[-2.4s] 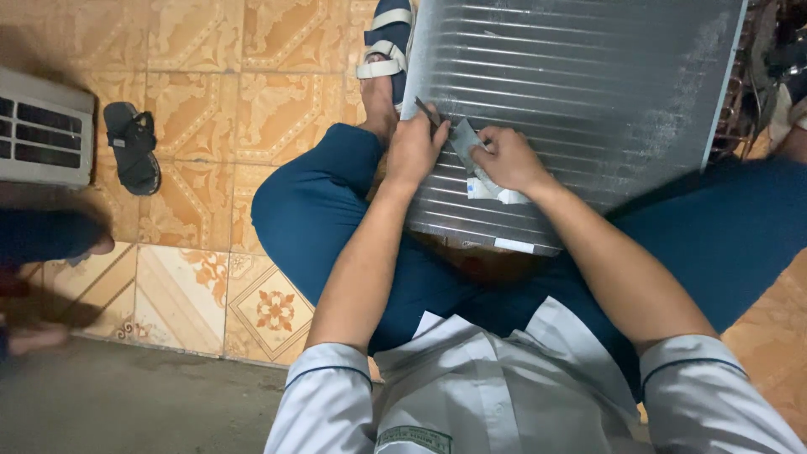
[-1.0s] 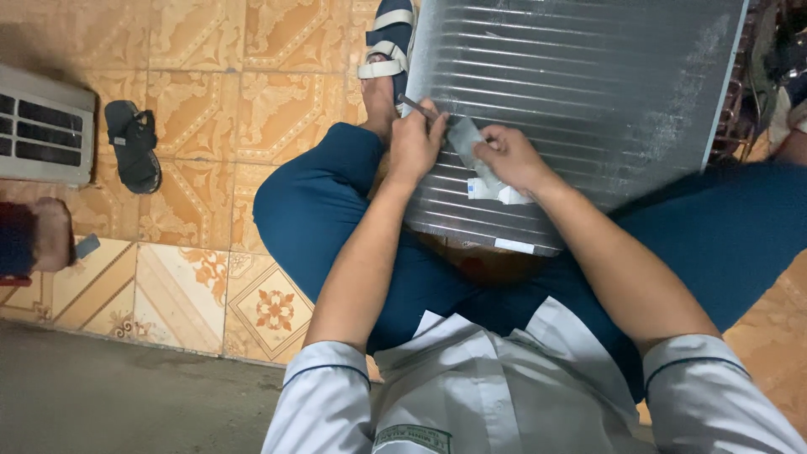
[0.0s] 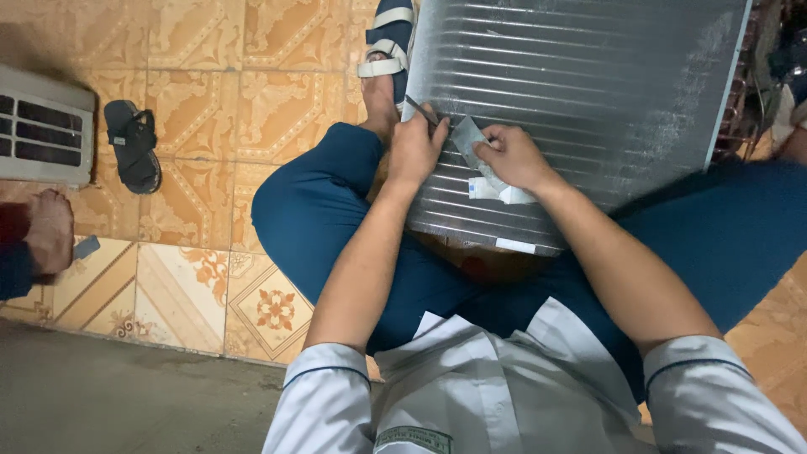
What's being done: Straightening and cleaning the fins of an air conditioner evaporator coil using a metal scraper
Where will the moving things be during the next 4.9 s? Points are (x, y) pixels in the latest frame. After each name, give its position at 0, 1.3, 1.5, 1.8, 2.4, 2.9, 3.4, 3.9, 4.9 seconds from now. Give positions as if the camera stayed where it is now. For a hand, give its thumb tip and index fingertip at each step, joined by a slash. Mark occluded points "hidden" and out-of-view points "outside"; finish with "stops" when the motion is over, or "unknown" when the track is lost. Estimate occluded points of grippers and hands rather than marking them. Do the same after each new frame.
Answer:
flat metal scraper: (472, 144) (476, 139) (477, 138) (477, 138) (477, 137) (500, 120) (485, 132) (490, 121) (485, 138)
right hand: (476, 151)/(475, 148) (481, 142)/(479, 141) (482, 141)/(478, 139) (481, 141)/(478, 139) (482, 140)/(480, 137) (503, 115)/(499, 114) (484, 161)/(496, 127) (487, 153)/(503, 108) (492, 168)/(496, 132)

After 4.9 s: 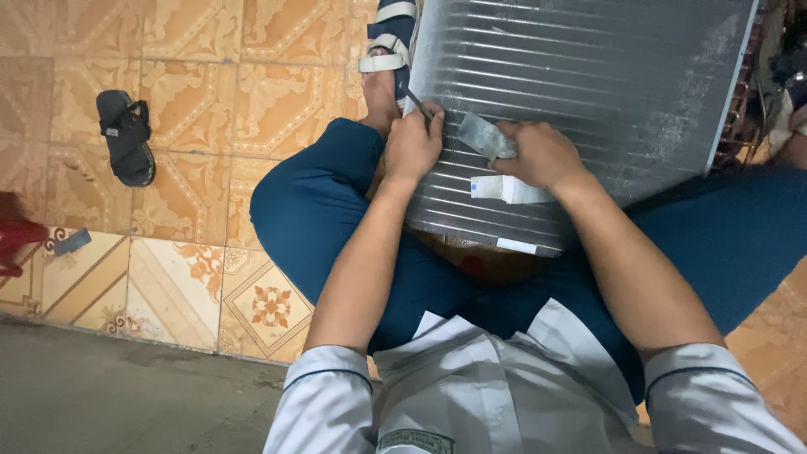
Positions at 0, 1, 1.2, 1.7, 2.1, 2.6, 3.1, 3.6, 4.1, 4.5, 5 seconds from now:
flat metal scraper: (487, 137) (505, 120) (501, 115) (495, 118) (491, 118) (492, 116) (491, 118) (490, 119) (489, 119) (494, 114) (504, 108)
left hand: (439, 118)/(438, 118) (452, 112)/(446, 116) (447, 107)/(448, 109) (448, 105)/(450, 108) (451, 104)/(452, 107) (450, 107)/(452, 108) (449, 109)/(451, 112) (446, 104)/(449, 104) (450, 102)/(451, 105) stops
right hand: (493, 167)/(498, 131) (511, 148)/(519, 114) (507, 144)/(516, 111) (500, 144)/(504, 111) (496, 146)/(502, 115) (508, 148)/(504, 109) (506, 150)/(503, 111) (506, 151)/(503, 111) (494, 147)/(507, 112) (493, 143)/(514, 121) (506, 137)/(522, 115)

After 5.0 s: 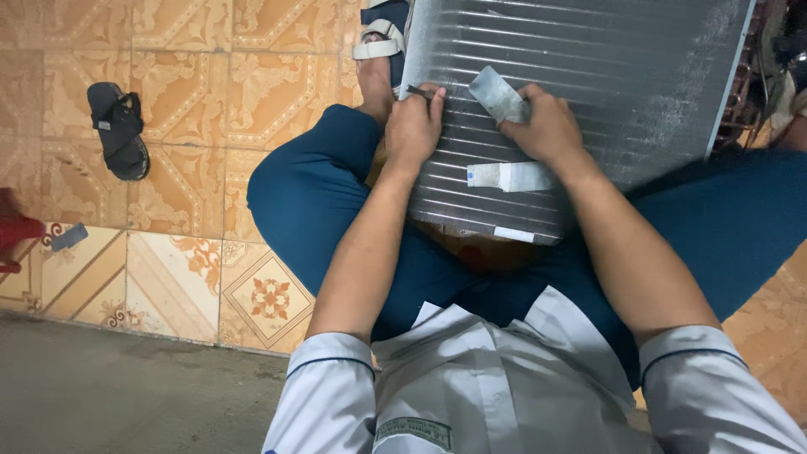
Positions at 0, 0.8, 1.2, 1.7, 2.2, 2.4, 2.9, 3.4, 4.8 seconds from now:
thin metal tweezers: (421, 92) (427, 101) (430, 102) (430, 105) (432, 103) (436, 104) (469, 83) (528, 106) (626, 109)
flat metal scraper: (499, 97) (497, 96) (496, 99) (493, 102) (492, 101) (494, 101) (513, 104) (643, 78) (730, 111)
metal scraper with white tape band: (508, 177) (508, 177) (508, 177) (508, 177) (508, 177) (508, 177) (508, 177) (508, 177) (494, 153)
left hand: (443, 93)/(443, 100) (452, 96)/(455, 89) (450, 98)/(456, 87) (449, 98)/(455, 87) (450, 102)/(455, 91) (452, 100)/(456, 92) (496, 85)/(466, 114) (511, 131)/(489, 135) (522, 171)/(524, 166)
right hand: (502, 127)/(518, 105) (497, 124)/(513, 99) (495, 129)/(510, 104) (495, 130)/(507, 104) (497, 131)/(508, 102) (495, 131)/(511, 102) (515, 131)/(528, 104) (639, 117)/(666, 86) (754, 151)/(770, 106)

